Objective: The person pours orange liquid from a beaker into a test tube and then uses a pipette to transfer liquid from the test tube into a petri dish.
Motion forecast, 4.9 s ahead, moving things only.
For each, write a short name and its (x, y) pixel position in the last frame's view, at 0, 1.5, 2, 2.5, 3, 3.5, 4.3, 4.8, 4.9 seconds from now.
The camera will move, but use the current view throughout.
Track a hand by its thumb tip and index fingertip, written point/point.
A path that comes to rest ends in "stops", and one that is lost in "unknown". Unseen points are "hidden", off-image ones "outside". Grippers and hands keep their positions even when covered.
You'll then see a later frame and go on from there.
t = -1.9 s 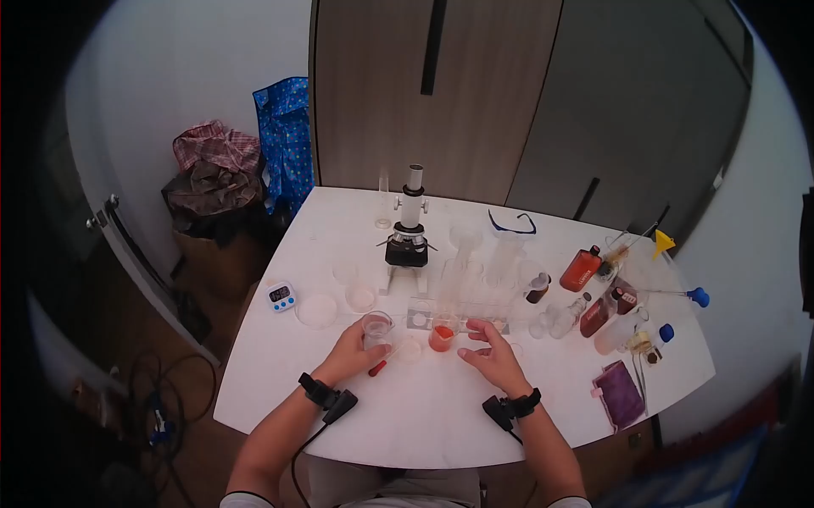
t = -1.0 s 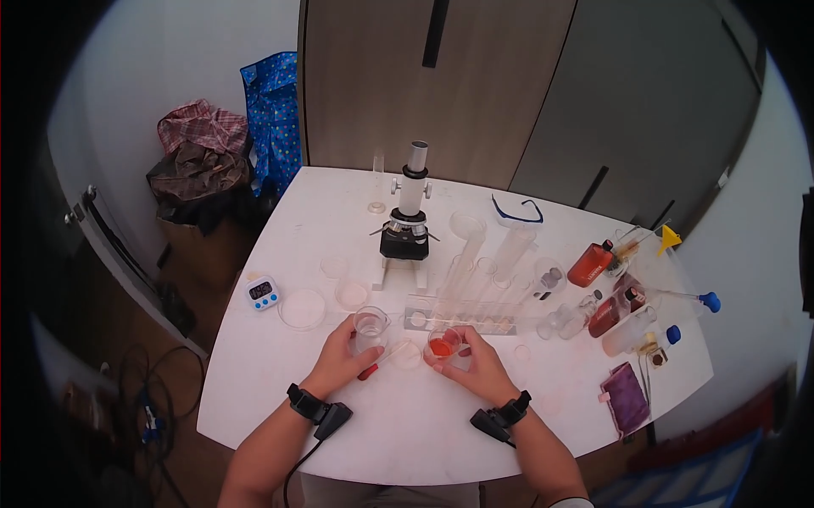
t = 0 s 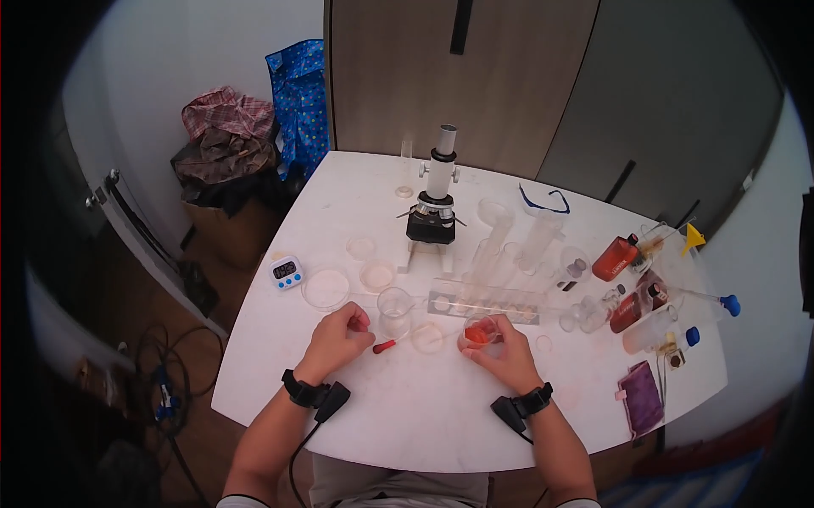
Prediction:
small glass beaker: (480, 333) (480, 333) (479, 332) (480, 333) (478, 332) (478, 335) (590, 312) (624, 295) (623, 289)
left hand: (368, 342)/(364, 327) (379, 352)/(373, 343) (380, 350)/(374, 341) (382, 349)/(375, 339) (385, 347)/(380, 335) stops
right hand: (467, 352)/(482, 325) (465, 354)/(478, 318) (466, 353)/(478, 319) (466, 354)/(478, 319) (469, 353)/(482, 318) (468, 352)/(477, 322) (569, 327)/(590, 295) (605, 303)/(631, 277) (603, 301)/(627, 276)

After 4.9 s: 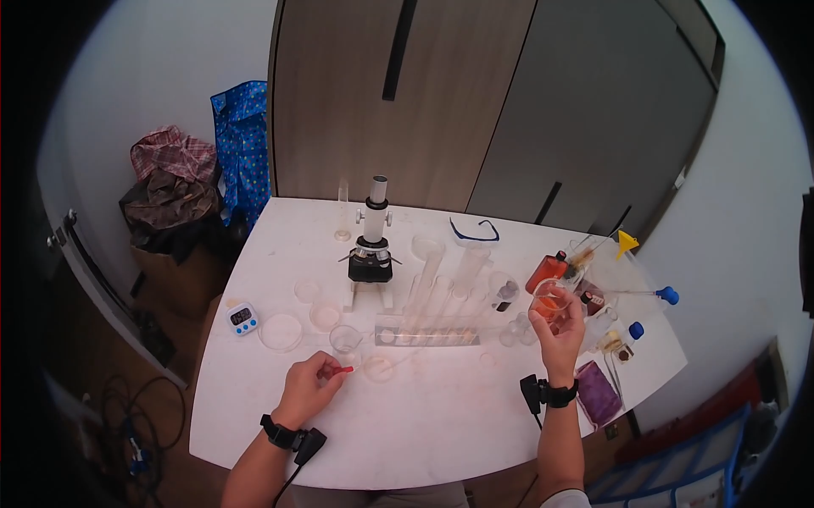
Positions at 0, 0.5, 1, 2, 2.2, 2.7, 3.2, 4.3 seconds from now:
small glass beaker: (549, 301) (543, 297) (539, 291) (535, 297) (535, 297) (467, 370) (440, 376) (542, 290)
right hand: (533, 314)/(552, 290) (527, 309)/(545, 287) (528, 304)/(549, 279) (520, 310)/(537, 291) (521, 309)/(538, 290) (456, 384)/(468, 360) (427, 394)/(440, 366) (527, 304)/(545, 281)

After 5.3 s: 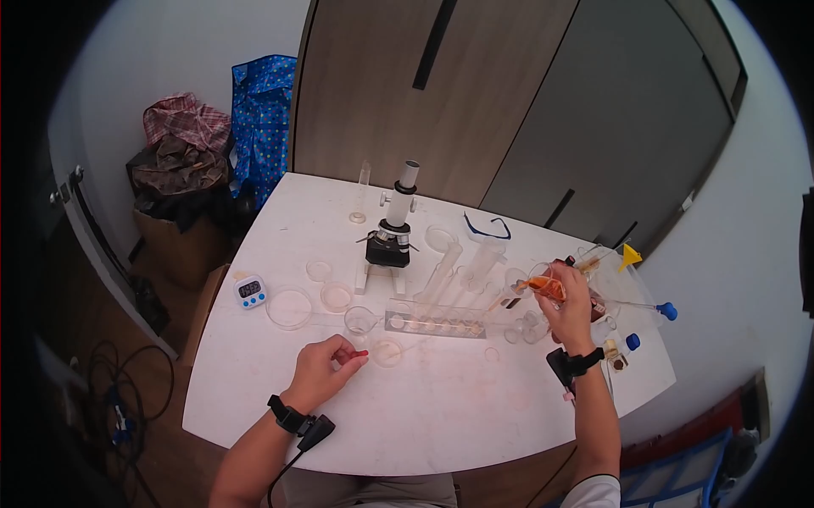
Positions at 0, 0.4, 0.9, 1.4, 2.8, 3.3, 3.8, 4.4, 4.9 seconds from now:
small glass beaker: (546, 283) (546, 282) (546, 276) (547, 272) (448, 352) (442, 355) stops
left hand: (363, 361)/(351, 358) (363, 362)/(350, 358) (363, 362)/(351, 358) (366, 363)/(349, 360) (359, 367)/(350, 360) (357, 371)/(348, 360) (325, 365)/(314, 384) (325, 386)/(305, 408) (306, 371)/(305, 380)
right hand: (542, 296)/(554, 269) (541, 294)/(550, 265) (544, 290)/(547, 260) (549, 283)/(543, 255) (434, 371)/(448, 342) (452, 384)/(473, 337) (508, 395)/(506, 389) (496, 401)/(507, 422) (485, 402)/(504, 422)

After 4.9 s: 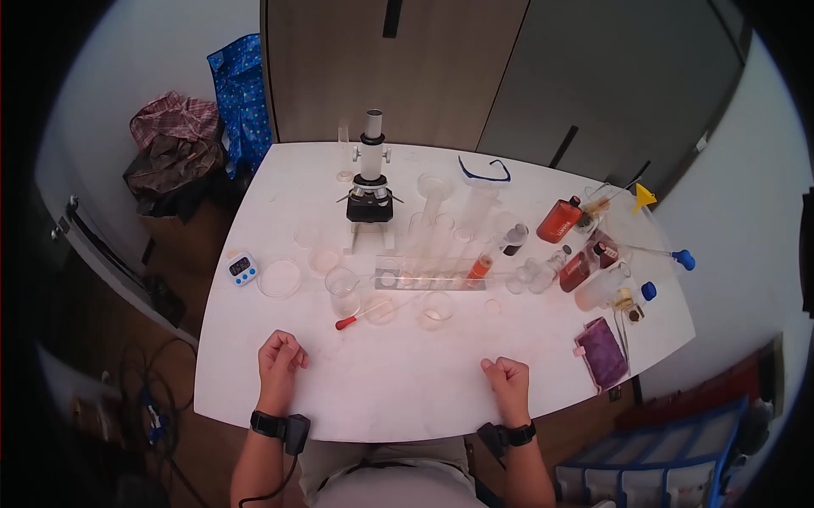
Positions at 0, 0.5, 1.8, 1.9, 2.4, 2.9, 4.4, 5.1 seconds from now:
small glass beaker: (436, 311) (436, 311) (436, 311) (436, 311) (436, 311) (436, 311) (436, 311) (414, 331)
clear plastic funnel: (511, 231) (511, 231) (508, 229) (509, 227) (528, 216) (560, 209) (442, 307) (416, 320)
left hand: (293, 340)/(293, 349) (299, 348)/(300, 350) (292, 343)/(294, 371) (293, 343)/(295, 371) (294, 343)/(296, 370) (293, 343)/(295, 370) (295, 349)/(298, 349) (296, 349)/(298, 348)
right hand: (482, 362)/(503, 384) (520, 322)/(525, 328) (494, 238)/(522, 210) (497, 236)/(524, 209) (519, 224)/(540, 202) (556, 217)/(579, 195) (436, 316)/(451, 284) (403, 347)/(423, 296)

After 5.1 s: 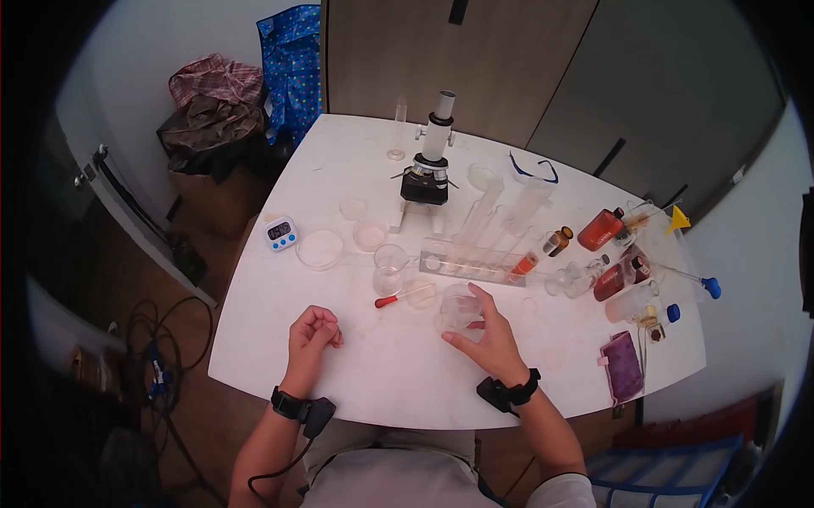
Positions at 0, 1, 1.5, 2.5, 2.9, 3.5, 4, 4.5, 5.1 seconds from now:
small glass beaker: (455, 319) (409, 331) (409, 331) (402, 342) (383, 336) (353, 332) (358, 327) stops
clear plastic funnel: (460, 307) (416, 313) (416, 313) (404, 329) (384, 325) (354, 321) (351, 310) (335, 249) (388, 226)
left hand: (332, 323)/(334, 323) (332, 318)/(334, 339) (333, 318)/(335, 339) (418, 351)/(398, 299) (395, 342)/(376, 298) (370, 342)/(351, 301) (370, 324)/(350, 277) (358, 268)/(332, 219) (401, 250)/(391, 194)
right hand: (445, 334)/(471, 285) (427, 353)/(439, 302) (449, 333)/(450, 309) (437, 350)/(434, 333) (434, 355)/(431, 336) (433, 352)/(433, 337) (433, 354)/(433, 336) stops

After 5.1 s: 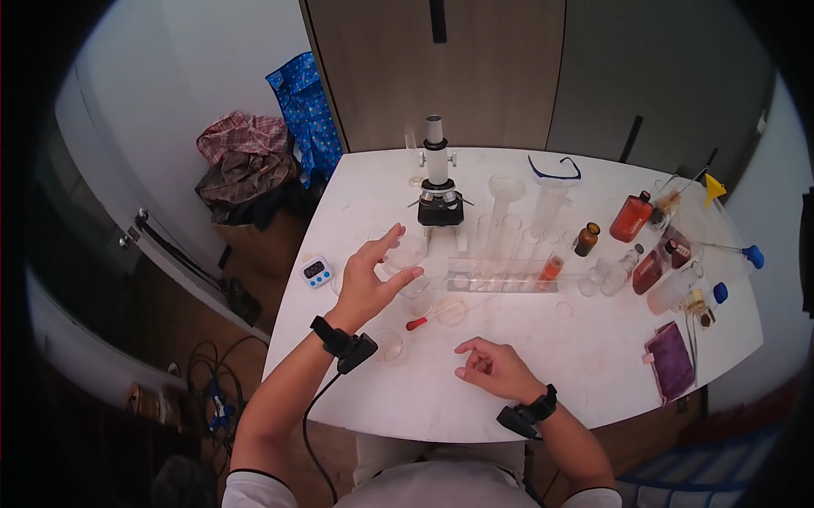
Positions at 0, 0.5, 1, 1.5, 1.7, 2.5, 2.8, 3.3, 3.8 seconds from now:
clear plastic funnel: (403, 253) (409, 283) stops
wide glass test tube: (557, 263) (557, 263) (557, 263) (557, 263) (556, 261) (588, 237) (551, 244) (504, 275) (505, 250)
left hand: (416, 275)/(400, 223) (416, 303)/(407, 259) (363, 299)/(360, 271) (315, 318)/(324, 322) (314, 321)/(322, 323) (315, 321)/(322, 325) (320, 322)/(325, 323) (349, 323)/(347, 317) (347, 315)/(350, 312)
right hand: (460, 374)/(459, 356) (459, 374)/(459, 356) (482, 348)/(481, 336) (564, 267)/(579, 246) (557, 261)/(569, 243) (589, 232)/(596, 219) (549, 239)/(557, 226) (522, 275)/(495, 247) (495, 269)/(503, 236)

